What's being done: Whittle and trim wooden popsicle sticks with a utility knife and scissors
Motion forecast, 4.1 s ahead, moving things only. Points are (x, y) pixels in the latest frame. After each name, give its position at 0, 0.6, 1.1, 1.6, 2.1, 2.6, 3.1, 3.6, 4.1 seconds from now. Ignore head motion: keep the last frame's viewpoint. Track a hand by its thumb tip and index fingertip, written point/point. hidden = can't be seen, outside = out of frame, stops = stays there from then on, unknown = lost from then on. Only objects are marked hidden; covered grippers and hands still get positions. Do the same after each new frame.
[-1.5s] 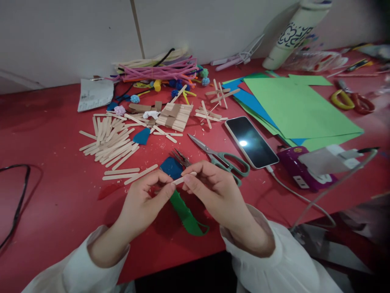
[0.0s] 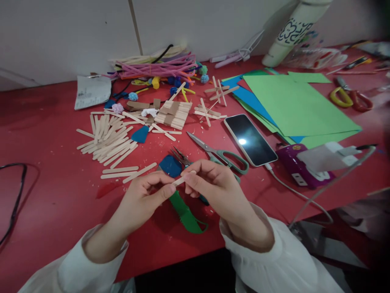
wooden popsicle stick: (179, 181) (173, 190) (173, 191) (178, 183) (177, 184) (161, 165) (153, 158) (160, 160) (162, 160)
green utility knife: (182, 208) (182, 208) (182, 208) (182, 208) (182, 208) (182, 208) (195, 200) (188, 198) (186, 197)
left hand: (177, 186)/(176, 193) (177, 182)/(170, 197) (173, 177)/(167, 186) (179, 186)/(173, 189) (181, 186)/(175, 194) (158, 170)/(160, 169) (151, 165)/(150, 167) (156, 170)/(156, 169) (158, 171)/(158, 171)
right hand: (182, 174)/(185, 180) (183, 173)/(187, 181) (183, 172)/(186, 180) (181, 175)/(185, 182) (181, 175)/(184, 180) (177, 187)/(174, 176) (202, 206)/(189, 187) (190, 205)/(182, 177) (190, 204)/(181, 176)

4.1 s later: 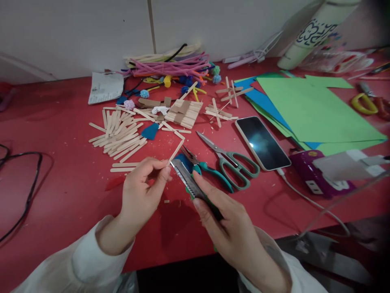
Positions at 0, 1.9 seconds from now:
left hand: (168, 167)/(168, 167) (159, 159)/(162, 163)

